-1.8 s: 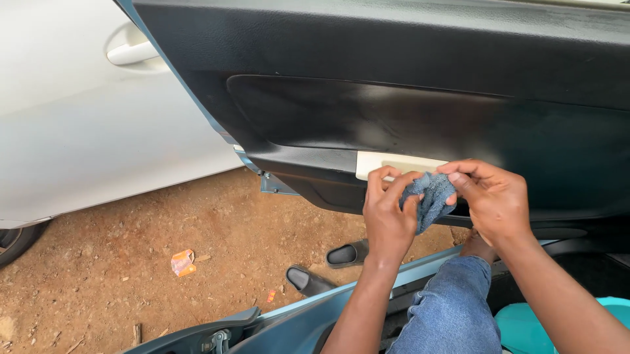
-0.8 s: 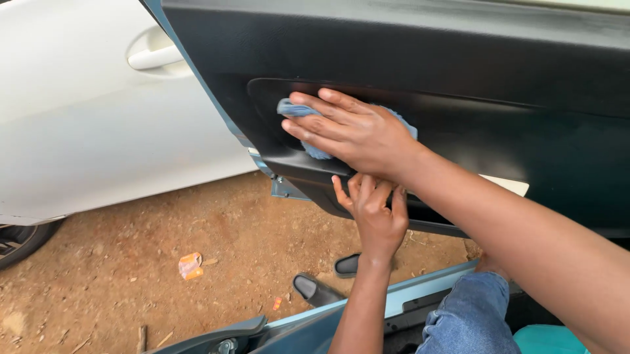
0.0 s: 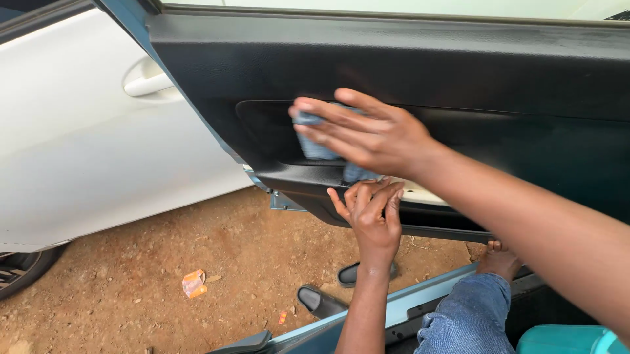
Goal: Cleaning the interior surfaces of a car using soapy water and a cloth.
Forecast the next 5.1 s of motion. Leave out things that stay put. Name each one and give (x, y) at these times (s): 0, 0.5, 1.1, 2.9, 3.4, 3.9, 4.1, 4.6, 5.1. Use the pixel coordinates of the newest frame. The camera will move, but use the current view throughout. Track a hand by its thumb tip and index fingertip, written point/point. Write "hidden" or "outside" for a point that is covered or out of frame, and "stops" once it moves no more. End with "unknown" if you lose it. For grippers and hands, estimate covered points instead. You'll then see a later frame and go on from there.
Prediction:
blue cleaning cloth: (330, 140) (455, 154) (449, 190) (490, 167) (285, 122) (536, 173) (570, 181) outside outside
car door with black inner panel: (448, 133) (444, 118) (467, 121) stops
left hand: (396, 194)/(398, 189) (392, 193)/(394, 183) (440, 205)/(418, 171) (478, 180)/(505, 155) (298, 135)/(266, 112) (519, 184)/(541, 155) (547, 188)/(589, 169) (614, 152)/outside outside
right hand: (332, 130)/(299, 120) (460, 147)/(435, 125) (463, 213)/(441, 168) outside unknown

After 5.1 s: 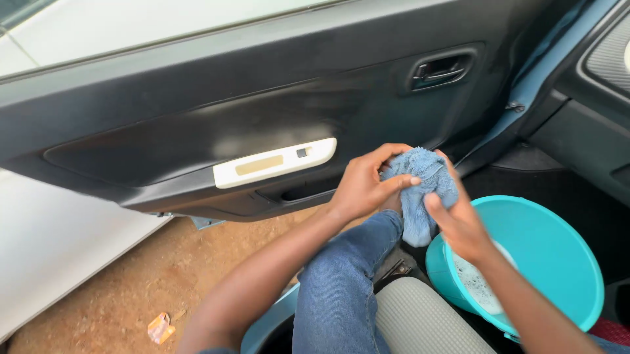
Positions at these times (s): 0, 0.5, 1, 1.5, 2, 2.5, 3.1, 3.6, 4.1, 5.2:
blue cleaning cloth: (420, 185) (395, 69) (323, 100) (341, 98) (380, 101) (411, 88) (479, 84) (459, 101) (422, 119) (444, 99)
left hand: (413, 183)/(410, 151) (317, 157)/(312, 152) (292, 165)/(276, 162) (284, 151)/(274, 165) (276, 153)/(268, 169) stops
right hand: (427, 195)/(437, 157) (376, 83)/(410, 72) (336, 117)/(318, 98) (352, 114)/(338, 91) (388, 115)/(386, 88) (425, 69)/(444, 55) (491, 59)/(510, 53) (462, 88)/(485, 77) (420, 112)/(431, 71) (454, 93)/(457, 65)

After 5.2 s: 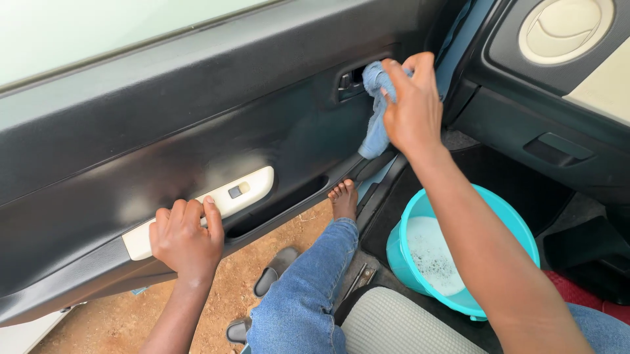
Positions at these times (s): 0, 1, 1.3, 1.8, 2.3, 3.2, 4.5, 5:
blue cleaning cloth: (380, 101) (372, 114) (378, 104) (382, 97) (386, 110) (370, 96) (420, 54) (405, 106)
car door with black inner panel: (218, 131) (220, 132) (225, 128) (231, 126) (226, 124) stops
black door release lever: hidden hidden hidden hidden hidden hidden (416, 70) (401, 80)
left hand: (205, 197)/(203, 216) (209, 201)/(205, 217) (211, 199)/(208, 217) (217, 193)/(215, 213) (211, 194)/(207, 211) (210, 195)/(208, 211) (392, 98)/(388, 80) (382, 100)/(384, 84)
right hand: (389, 94)/(386, 65) (362, 115)/(376, 82) (375, 95)/(378, 80) (370, 102)/(384, 69) (372, 109)/(375, 86) (348, 102)/(373, 84) (415, 60)/(428, 43) (391, 93)/(388, 57)

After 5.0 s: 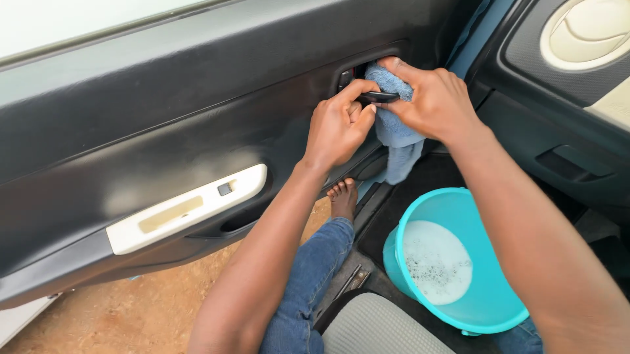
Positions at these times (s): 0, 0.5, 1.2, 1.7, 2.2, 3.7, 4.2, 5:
blue cleaning cloth: (397, 118) (392, 113) (442, 35) (422, 93) (419, 73) (374, 73) (315, 153) (298, 123)
black door release lever: (379, 97) (378, 97) (369, 79) (367, 80) (357, 81) hidden (350, 64) (350, 64)
left hand: (370, 111)/(374, 93) (368, 121)/(378, 95) (361, 113)/(366, 71) (359, 115)/(360, 69) (354, 118)/(350, 74) (345, 205)/(336, 190) (336, 226)/(325, 213) (282, 194)/(284, 210)
right hand: (383, 103)/(382, 64) (384, 109)/(382, 77) (453, 42)/(467, 7) (430, 86)/(444, 78) (422, 69)/(441, 48) (383, 67)/(387, 66) (319, 171)/(304, 153) (313, 136)/(303, 111)

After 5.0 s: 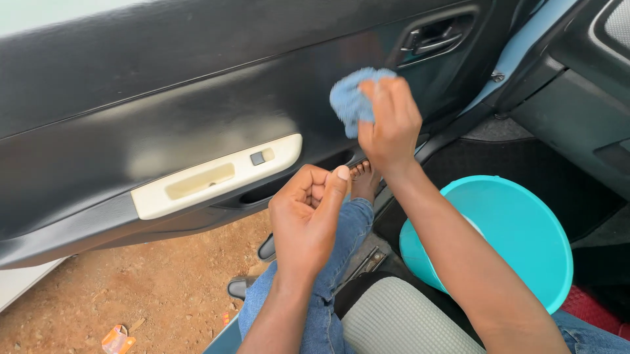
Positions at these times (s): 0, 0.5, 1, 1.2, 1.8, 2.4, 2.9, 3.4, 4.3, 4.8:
blue cleaning cloth: (356, 98) (394, 110) (403, 110) (445, 72) (383, 90) (401, 82) (419, 123) (442, 71) (473, 63) (459, 86)
left hand: (344, 173)/(342, 190) (353, 177)/(351, 194) (366, 180)/(358, 197) (370, 185)/(362, 200) (377, 189)/(371, 201) (376, 193)/(370, 206) (374, 194)/(369, 209) (405, 212)/(394, 231) (380, 219)/(370, 235) (381, 219)/(371, 233)
right hand: (370, 113)/(365, 86) (398, 123)/(404, 101) (401, 107)/(422, 85) (435, 65)/(474, 47) (390, 65)/(417, 54) (392, 66)/(412, 66) (413, 113)/(429, 106) (431, 69)/(435, 66) (460, 72)/(483, 58) (451, 84)/(474, 71)

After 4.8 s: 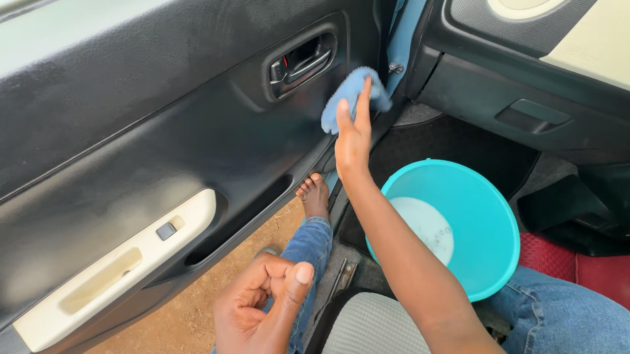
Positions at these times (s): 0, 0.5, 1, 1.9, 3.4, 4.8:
blue cleaning cloth: (354, 98) (367, 121) (375, 124) (360, 148) (345, 143) (306, 160)
car door with black inner panel: (146, 148) (146, 148) (146, 148) (149, 144) (161, 150) (163, 139)
left hand: (303, 268)/(299, 286) (242, 298)/(235, 307) (102, 282)/(111, 285) (142, 230)/(149, 235) (137, 255)/(135, 261) (130, 240)/(135, 247)
right hand: (345, 100)/(364, 80) (373, 115)/(375, 117) (363, 144)/(373, 130) (369, 135)/(366, 139) (345, 135)/(350, 133) (309, 151)/(318, 150)

